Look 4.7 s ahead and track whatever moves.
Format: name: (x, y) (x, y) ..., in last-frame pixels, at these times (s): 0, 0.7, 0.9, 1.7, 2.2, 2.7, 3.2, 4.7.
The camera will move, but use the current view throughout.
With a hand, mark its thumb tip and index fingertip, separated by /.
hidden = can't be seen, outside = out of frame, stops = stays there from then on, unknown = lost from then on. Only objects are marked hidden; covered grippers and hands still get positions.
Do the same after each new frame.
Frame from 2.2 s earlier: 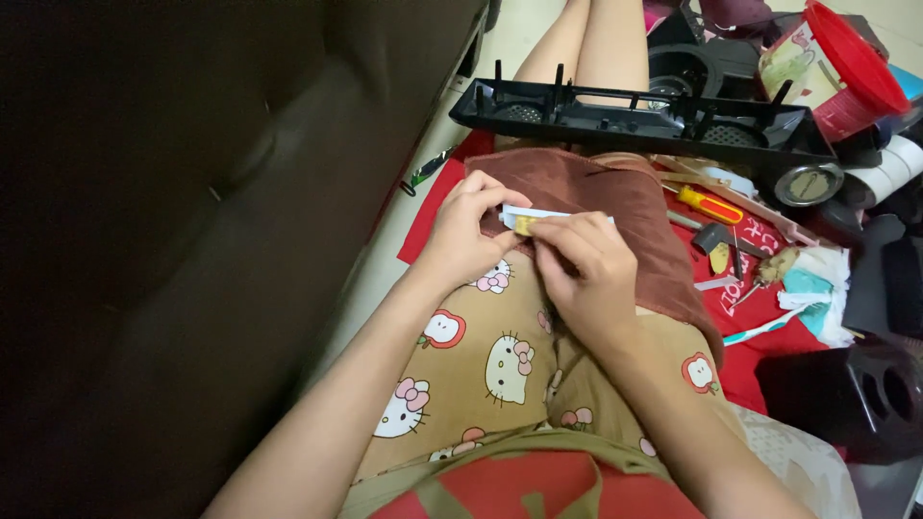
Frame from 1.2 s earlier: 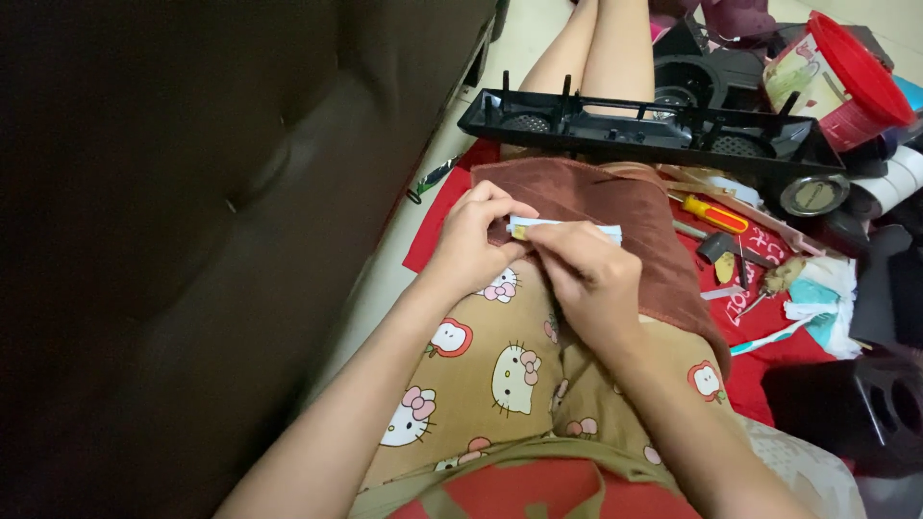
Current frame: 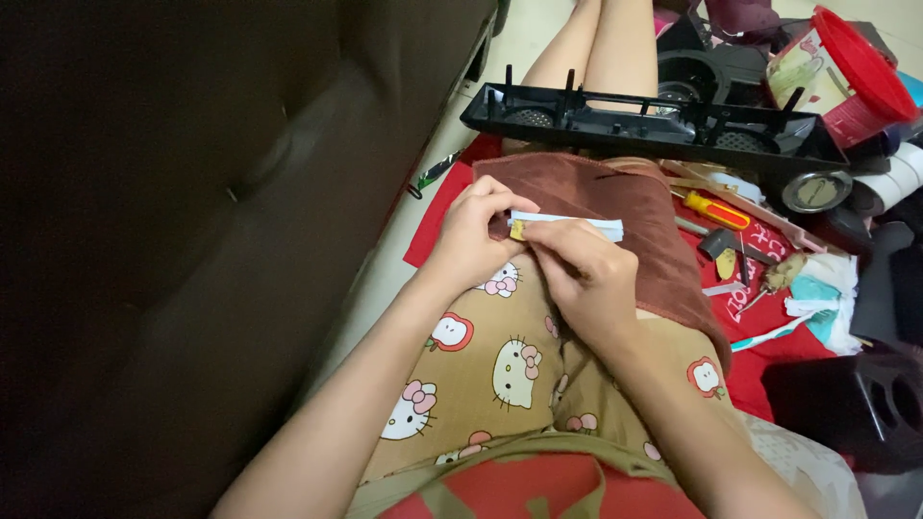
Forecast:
small yellow sandpaper piece: (519, 229) (576, 226) (528, 234) (600, 240) (604, 230) (593, 242) (596, 243) (593, 229)
right hand: (540, 235)/(519, 238) (591, 229)/(576, 229) (543, 241)/(526, 245) (611, 249)/(599, 251) (598, 247)/(596, 236) (582, 263)/(589, 248) (578, 256)/(596, 251) (599, 249)/(596, 247)

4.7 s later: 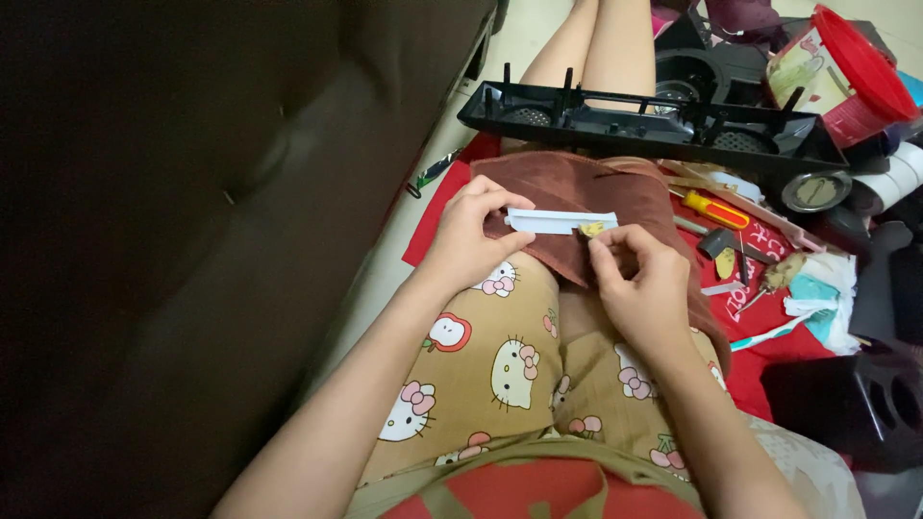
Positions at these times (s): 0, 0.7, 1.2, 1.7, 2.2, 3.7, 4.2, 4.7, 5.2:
white notched plastic strip: (561, 221) (559, 212) (550, 174) (548, 223) (543, 219) (535, 163) (577, 178) (577, 184) (602, 199)
small yellow sandpaper piece: (591, 229) (574, 227) (629, 206) (540, 242) (574, 227) (611, 210) (632, 235) (621, 258) hidden
left hand: (528, 245)/(530, 207) (528, 242)/(530, 210) (531, 175)/(524, 172) (541, 257)/(534, 193) (542, 248)/(537, 210) (502, 196)/(515, 205) (541, 203)/(557, 213) (549, 206)/(560, 214) (572, 222)/(577, 234)
right hand: (598, 249)/(595, 247) (579, 245)/(575, 244) (649, 206)/(644, 219) (545, 253)/(553, 246) (588, 230)/(594, 227) (615, 212)/(612, 221) (610, 244)/(635, 246) (610, 224)/(606, 221) (612, 214)/(603, 224)

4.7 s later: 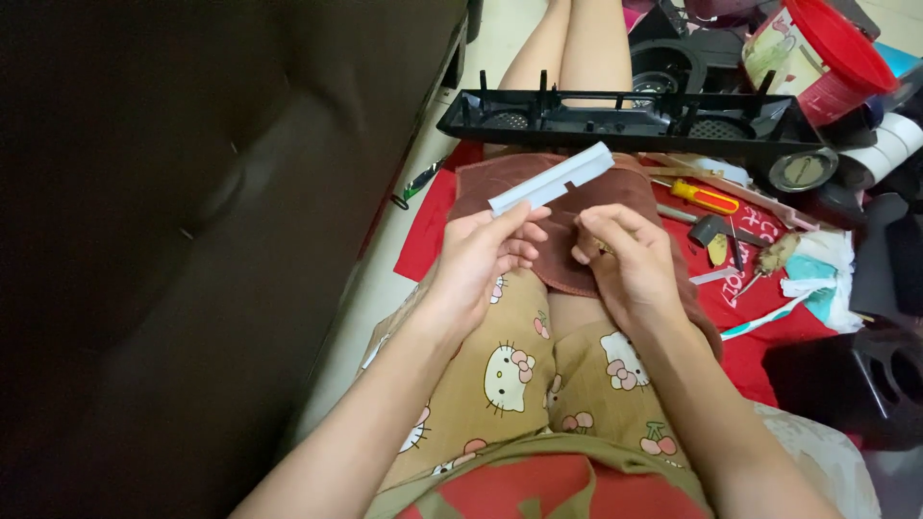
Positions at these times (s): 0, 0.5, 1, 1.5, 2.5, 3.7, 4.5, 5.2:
white notched plastic strip: (551, 180) (576, 193) (577, 195) (598, 198) (579, 104) (569, 127) (575, 138) (597, 152)
small yellow sandpaper piece: (601, 249) hidden hidden hidden hidden hidden hidden (748, 286)
long black speaker panel: (622, 123) (622, 123) (622, 123) (622, 123) (622, 123) (594, 111) (604, 130) (618, 129)
left hand: (524, 204)/(539, 211) (548, 218)/(557, 230) (550, 218)/(558, 246) (584, 257)/(571, 283) (535, 170)/(518, 108) (546, 166)/(515, 114) (560, 121)/(565, 145) (565, 125)/(551, 154)
right hand: (588, 217)/(584, 214) (588, 206)/(580, 217) (587, 205)/(579, 216) (608, 197)/(596, 207) (617, 105)/(620, 112) (595, 121)/(600, 113) (598, 136)/(591, 134) (725, 273)/(726, 272)

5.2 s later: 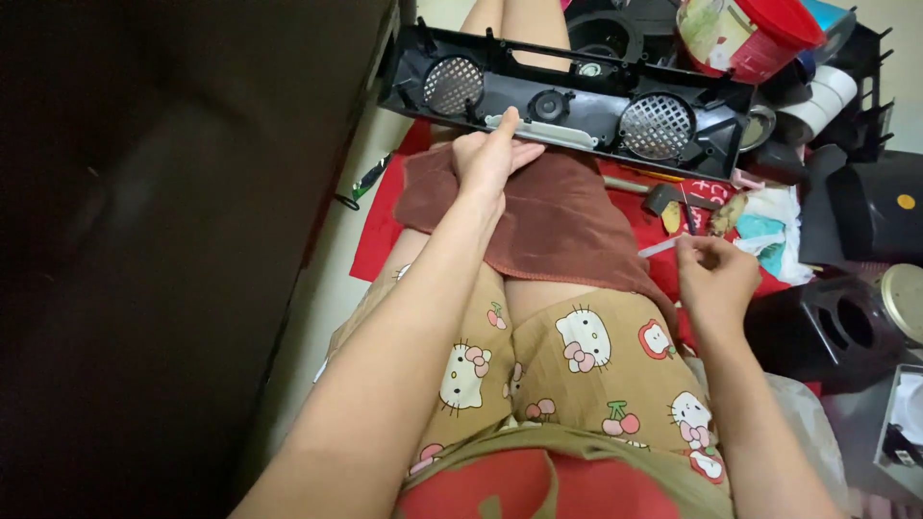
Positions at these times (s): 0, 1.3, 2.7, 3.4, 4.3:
white notched plastic strip: (544, 133) (542, 107) stops
white notched plastic strip: (663, 247) (503, 180) (489, 148) (513, 147) (549, 167)
small yellow sandpaper piece: (707, 257) (538, 227) (545, 218) (540, 204) (569, 203)
left hand: (507, 108)/(501, 137) (521, 144)/(547, 153) (475, 131)/(514, 170) (515, 146)/(528, 178) (535, 166)/(549, 180)
right hand: (684, 245)/(686, 244) (521, 183)/(518, 202) (544, 172)/(554, 175) (526, 205)/(523, 175) (554, 193)/(561, 182)

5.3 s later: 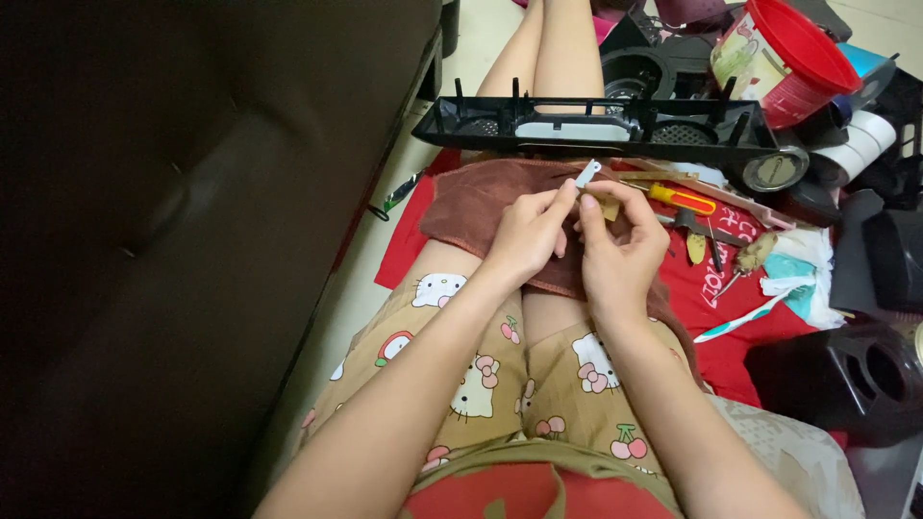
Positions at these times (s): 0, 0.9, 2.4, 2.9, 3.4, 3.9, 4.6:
white notched plastic strip: (581, 183) (592, 189) (571, 216) (522, 123) (566, 129) (568, 94) (557, 196)
small yellow sandpaper piece: (606, 208) (625, 199) (640, 210) (649, 208) (650, 209) (648, 218) (661, 205)
left hand: (571, 188)/(581, 206) (584, 193)/(588, 225) (575, 234)/(564, 229) (512, 119)/(507, 109) (533, 121)/(536, 100) (542, 93)/(548, 70) (545, 199)/(558, 190)
right hand: (585, 198)/(591, 182) (617, 197)/(655, 161) (636, 200)/(652, 193) (644, 198)/(660, 193) (641, 204)/(655, 197) (642, 209)/(656, 203) (662, 189)/(666, 197)

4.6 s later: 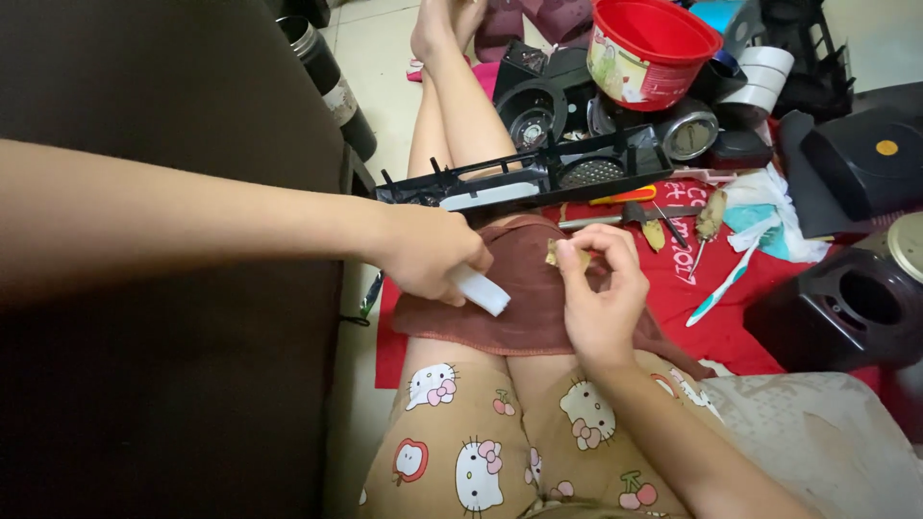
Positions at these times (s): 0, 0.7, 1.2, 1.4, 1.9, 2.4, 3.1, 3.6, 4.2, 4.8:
white notched plastic strip: (473, 285) (446, 235) (459, 218) (464, 193) (494, 251) (474, 261) (463, 290) stops
small yellow sandpaper piece: (565, 255) (534, 270) (537, 266) (538, 264) (547, 262) (511, 279) (468, 296) (479, 274) (454, 317) (441, 330)
left hand: (459, 300)/(475, 274) (422, 253)/(445, 229) (427, 228)/(438, 214) (435, 203)/(444, 191) (469, 261)/(456, 233) (481, 297)/(467, 277) (477, 314)/(484, 318) (479, 322)/(487, 321) (474, 316)/(483, 321) (466, 324)/(479, 317)
right hand: (558, 241)/(566, 246) (530, 260)/(539, 264) (537, 263)/(542, 263) (542, 260)/(547, 255) (534, 267)/(549, 248) (502, 279)/(516, 273) (472, 281)/(473, 282) (480, 264)/(478, 264) (459, 303)/(461, 307) (448, 318)/(447, 319)

